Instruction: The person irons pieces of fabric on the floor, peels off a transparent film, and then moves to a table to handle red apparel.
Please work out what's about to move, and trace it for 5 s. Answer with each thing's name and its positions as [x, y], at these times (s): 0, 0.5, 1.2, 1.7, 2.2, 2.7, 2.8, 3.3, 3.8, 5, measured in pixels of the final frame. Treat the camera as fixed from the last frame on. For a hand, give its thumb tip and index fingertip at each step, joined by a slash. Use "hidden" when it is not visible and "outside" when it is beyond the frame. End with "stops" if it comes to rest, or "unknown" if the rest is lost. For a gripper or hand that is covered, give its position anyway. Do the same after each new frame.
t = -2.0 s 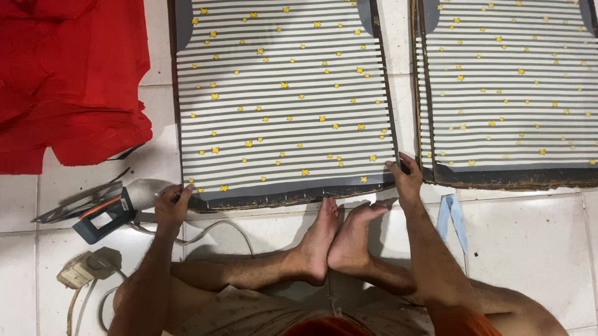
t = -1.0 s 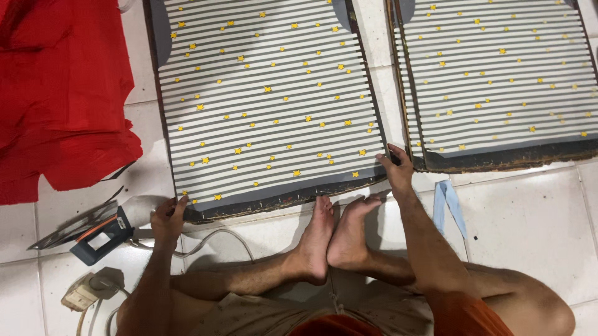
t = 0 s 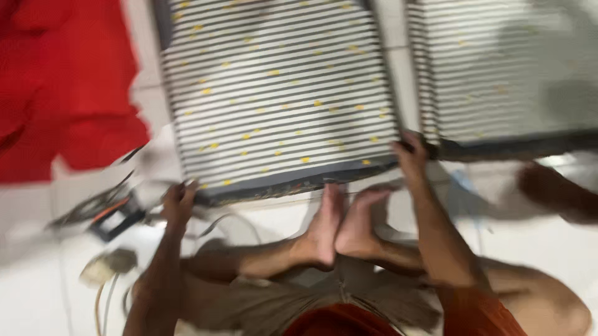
grey and orange electric iron: [105, 213] [105, 213] [105, 213] [105, 213] [105, 213] [105, 213] [105, 213] [105, 213] [107, 199] [340, 89]
left hand: [196, 187]/[187, 189] [202, 180]/[199, 184] [203, 179]/[196, 182] [204, 177]/[195, 177] [193, 174]/[173, 173] [311, 186]/[339, 192] [323, 199]/[335, 192] [171, 203]/[164, 202] [116, 207]/[121, 216] [158, 158]/[158, 151]
right hand: [390, 137]/[404, 129] [400, 146]/[410, 136] [397, 146]/[412, 136] [397, 146]/[410, 136] [399, 145]/[411, 137] [419, 145]/[424, 136] [419, 152]/[425, 145] [366, 193]/[374, 178] [364, 196]/[373, 181] [350, 94]/[371, 82]

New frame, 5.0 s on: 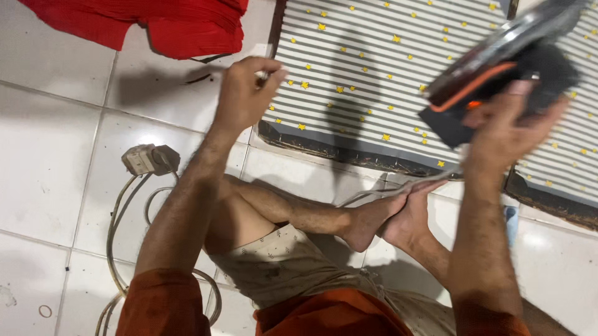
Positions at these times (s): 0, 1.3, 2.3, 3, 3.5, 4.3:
grey and orange electric iron: [500, 79] outside outside outside outside outside
left hand: [286, 77]/[284, 70] [424, 44]/[419, 18] [454, 48]/[489, 20] [364, 177]/[363, 162] [279, 97]/[264, 90] [366, 29]/[348, 0]
right hand: [524, 87]/[546, 83] outside outside outside outside outside

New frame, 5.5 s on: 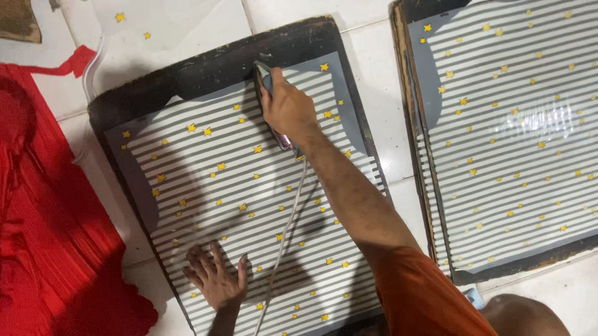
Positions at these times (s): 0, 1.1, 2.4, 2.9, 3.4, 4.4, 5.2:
grey and orange electric iron: [276, 105] [327, 116] [334, 125] [330, 125] [297, 140] [279, 140] [257, 139]
left hand: [243, 264]/[211, 247] [245, 262]/[214, 245] [246, 263]/[213, 244] [246, 263]/[212, 247] [246, 262]/[213, 250] [239, 268]/[209, 249] [225, 275]/[194, 259]
right hand: [263, 96]/[272, 86] [321, 103]/[334, 90] [334, 111]/[342, 106] [329, 112]/[340, 103] [291, 127]/[299, 119] [271, 123]/[282, 115] [242, 123]/[259, 98]

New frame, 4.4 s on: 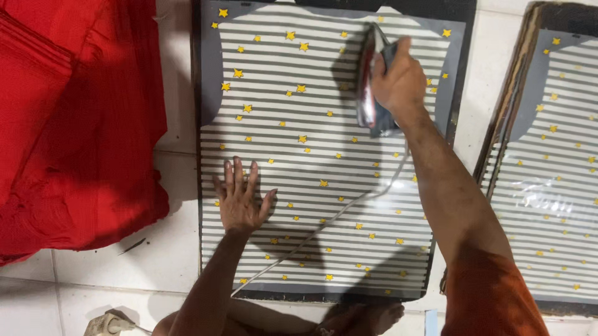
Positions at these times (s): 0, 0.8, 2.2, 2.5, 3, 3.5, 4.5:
grey and orange electric iron: [377, 82] [353, 74] [303, 68] [307, 62] [303, 70] [308, 74] [266, 73]
left hand: [275, 196]/[254, 165] [256, 198]/[234, 168] [242, 197]/[223, 173] [241, 193]/[220, 169] [224, 195]/[220, 183] [242, 199]/[223, 175] [247, 210]/[227, 187]
right hand: [381, 60]/[395, 57] [351, 49]/[376, 31] [293, 49]/[315, 25] [293, 34]/[318, 11] [304, 64]/[312, 22] [300, 71]/[312, 40] [256, 67]/[271, 38]

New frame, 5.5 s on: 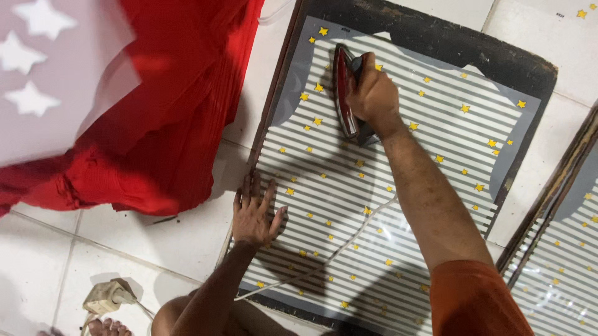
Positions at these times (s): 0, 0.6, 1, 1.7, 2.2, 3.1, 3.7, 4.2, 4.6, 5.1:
grey and orange electric iron: [352, 95] [329, 96] [329, 96] [311, 106] [313, 106] [313, 106] [314, 126] [318, 125] [335, 129] [366, 145]
left hand: [284, 213]/[272, 183] [279, 212]/[268, 182] [270, 221]/[259, 195] [268, 221]/[258, 195] [281, 212]/[265, 183] [283, 212]/[265, 183] [284, 212]/[267, 183] [293, 187]/[274, 158] [301, 186]/[283, 156] [302, 185]/[285, 156]
right hand: [350, 80]/[363, 72] [326, 95]/[350, 59] [321, 79]/[340, 76] [306, 89]/[317, 92] [304, 93]/[327, 70] [307, 80]/[316, 83] [308, 101]/[316, 102] [308, 101]/[317, 100] [334, 105]/[335, 105] [372, 124]/[374, 127]

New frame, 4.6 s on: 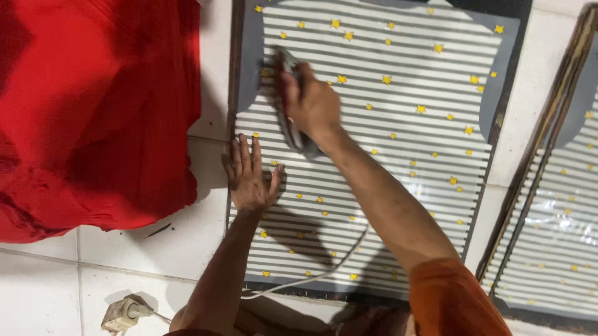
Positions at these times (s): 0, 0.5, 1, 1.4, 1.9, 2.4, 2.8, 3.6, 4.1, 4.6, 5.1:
grey and orange electric iron: [297, 103] [336, 113] [337, 112] [341, 111] [357, 112] [384, 110] [386, 110] [425, 119] [425, 120] [429, 120] [478, 114]
left hand: [281, 171]/[255, 143] [282, 169]/[258, 143] [298, 142]/[281, 117] stops
right hand: [288, 77]/[293, 77] [335, 89]/[341, 92] [333, 88]/[341, 91] [333, 88]/[341, 92] [358, 89]/[360, 88] [394, 86]/[396, 88] [393, 85]/[394, 87] [445, 95]/[441, 99] [443, 96]/[442, 99] [441, 99]/[444, 99] [497, 97]/[502, 94]

